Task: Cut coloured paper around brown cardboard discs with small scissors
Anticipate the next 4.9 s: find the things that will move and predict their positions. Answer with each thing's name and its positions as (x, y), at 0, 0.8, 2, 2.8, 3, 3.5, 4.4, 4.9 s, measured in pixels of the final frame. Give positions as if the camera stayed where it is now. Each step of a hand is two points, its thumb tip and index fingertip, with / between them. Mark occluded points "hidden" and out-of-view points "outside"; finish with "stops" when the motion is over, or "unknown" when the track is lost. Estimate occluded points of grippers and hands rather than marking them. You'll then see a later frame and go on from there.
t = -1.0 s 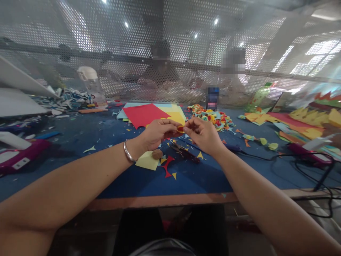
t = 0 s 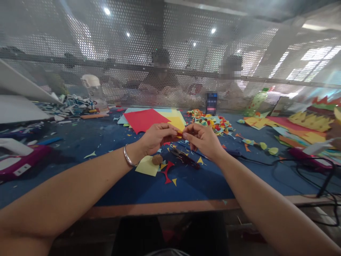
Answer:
small red paper circle: (180, 134) (182, 135) (180, 135) (181, 133) (180, 133) (180, 135) (180, 140) (179, 142)
left hand: (178, 133)/(178, 133) (182, 136)/(180, 128) (179, 135)/(177, 125) (180, 135)/(174, 123) (180, 136)/(174, 127) (179, 136)/(173, 128) (182, 140)/(181, 135) (182, 141)/(176, 134)
right hand: (181, 135)/(184, 135) (183, 134)/(184, 135) (182, 135)/(185, 136) (182, 135)/(184, 137) (183, 135)/(184, 137) (182, 137)/(183, 138) (182, 131)/(184, 139) (178, 138)/(180, 142)

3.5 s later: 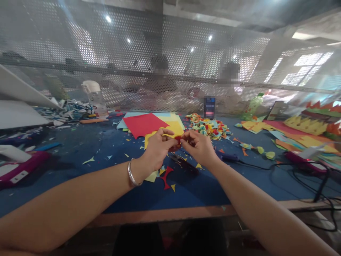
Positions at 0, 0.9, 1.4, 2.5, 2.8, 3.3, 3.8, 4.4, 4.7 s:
small red paper circle: (178, 140) (178, 145) (178, 147) (172, 139) (173, 140) (174, 142) (177, 146) stops
small yellow paper circle: (178, 136) (180, 142) (179, 142) (173, 137) (173, 137) (175, 139) (179, 142) stops
blue hot glue gun: (228, 157) (228, 157) (228, 157) (218, 152) (217, 151) (215, 146) (209, 151) (210, 154) (210, 154)
left hand: (178, 141)/(172, 133) (180, 145)/(180, 140) (181, 146)/(175, 140) (174, 139)/(169, 138) (175, 139)/(170, 139) (173, 142)/(171, 142) (175, 147)/(175, 146) stops
right hand: (181, 142)/(182, 143) (181, 137)/(183, 144) (177, 143)/(179, 147) (226, 157)/(217, 150) (224, 156)/(217, 150) (214, 154)/(212, 155) (207, 160)/(205, 162) (209, 162)/(205, 159) (209, 162)/(206, 160)

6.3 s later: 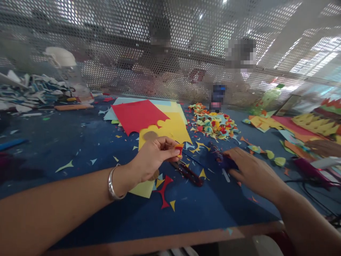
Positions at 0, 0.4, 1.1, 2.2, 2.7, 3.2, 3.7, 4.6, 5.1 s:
small red paper circle: (179, 151) (182, 154) (182, 153) (183, 157) (183, 153) (183, 149) hidden hidden hidden
small yellow paper circle: (180, 146) (183, 153) (180, 153) (183, 153) (186, 151) stops
blue hot glue gun: (222, 160) hidden hidden hidden (246, 181) stops
left hand: (182, 151)/(178, 148) (185, 156)/(182, 154) (182, 159)/(184, 150) (189, 158)/(183, 153) (186, 152)/(182, 142) (186, 148)/(180, 150) (187, 152)/(181, 147) (188, 156)/(183, 148) (186, 155)/(178, 140)
right hand: (232, 165)/(224, 157) (189, 158)/(190, 152) (186, 153)/(186, 156) (188, 154)/(189, 160) (190, 151)/(190, 157) (187, 153)/(186, 154) (183, 157)/(184, 155) (186, 155)/(184, 155) (186, 154)/(185, 155)

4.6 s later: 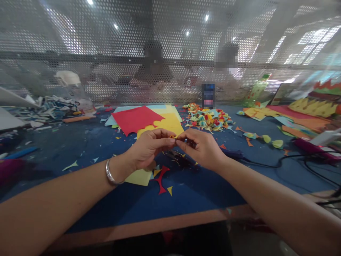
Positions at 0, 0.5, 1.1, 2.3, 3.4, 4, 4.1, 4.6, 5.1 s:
blue hot glue gun: (231, 154) (231, 154) (231, 154) (231, 154) (231, 154) (217, 149) (215, 146) (213, 135) (201, 147)
left hand: (178, 142)/(174, 137) (177, 141)/(169, 131) (179, 143)/(172, 136) (178, 142)/(174, 142) (172, 139)/(167, 138) (170, 137)/(167, 138) (171, 139)/(168, 140) (173, 140)/(171, 140) (174, 140)/(172, 141)
right hand: (178, 143)/(177, 144) (177, 142)/(177, 144) (180, 142)/(179, 143) (181, 143)/(178, 146) (201, 137)/(198, 135) (223, 155)/(218, 148) (220, 152)/(215, 146) (208, 141)/(211, 143) (200, 153)/(204, 154)

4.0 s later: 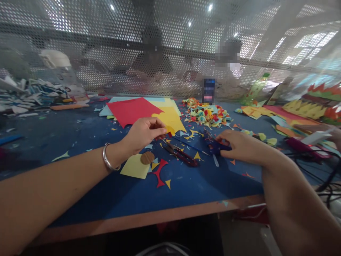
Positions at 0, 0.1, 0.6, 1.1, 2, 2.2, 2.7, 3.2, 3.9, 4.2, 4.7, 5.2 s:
small red paper circle: (168, 133) (170, 134) (174, 138) (174, 139) (176, 141) (176, 141) (176, 141) (176, 141) (176, 142) (171, 135) (171, 131) (172, 126)
small yellow paper circle: (170, 130) (172, 132) (174, 134) (175, 134) (176, 137) (175, 138) (175, 137) (176, 137) (176, 136) (173, 132) (173, 132) (172, 125)
blue hot glue gun: (216, 144) (214, 141) (215, 129) (203, 141) (201, 142) (201, 142) (201, 143) (202, 143) (205, 140) (210, 134) (207, 142) (207, 142)
left hand: (169, 131)/(166, 131) (170, 132)/(167, 133) (173, 133)/(170, 134) (173, 134)/(171, 135) (173, 136)/(172, 137) (173, 136)/(172, 137) (173, 137)/(172, 137) (173, 136)/(172, 137) (174, 137)/(173, 137) (168, 130)/(170, 130) (168, 126)/(168, 127) (168, 126)/(167, 126)
right hand: (221, 150)/(216, 143) (218, 148)/(214, 141) (209, 136)/(211, 139) (200, 147)/(204, 149) (198, 149)/(204, 152) (199, 149)/(207, 153) (199, 149)/(207, 153) (200, 150)/(204, 152) (201, 146)/(206, 147) (206, 139)/(210, 138) (212, 143)/(211, 133) (175, 130)/(177, 134)

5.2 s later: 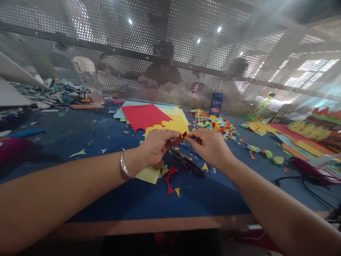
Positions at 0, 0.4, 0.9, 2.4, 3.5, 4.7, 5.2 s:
small red paper circle: (184, 134) hidden hidden (185, 150) (185, 150) (185, 150) hidden
small yellow paper circle: (184, 134) (184, 138) (185, 139) (188, 149) (188, 149) hidden hidden
small dark-handled scissors: (190, 164) (190, 164) (190, 164) (190, 164) (190, 164) (187, 160) (192, 153)
pale yellow paper piece: (149, 174) (149, 174) (149, 174) (149, 174) (159, 163) (169, 131) (171, 132)
brown cardboard disc: (158, 164) (158, 164) (158, 164) (158, 164) (166, 150) stops
left hand: (180, 134)/(180, 135) (188, 140)/(183, 138) (186, 139)/(181, 139) (156, 126)/(148, 130) (157, 155)/(165, 140) (175, 129)/(172, 126) (180, 129)/(176, 127)
right hand: (186, 138)/(187, 143) (188, 138)/(187, 145) (188, 142)/(188, 146) (208, 126)/(209, 113) (196, 136)/(194, 137) (187, 165)/(190, 161) (189, 152)/(192, 153)

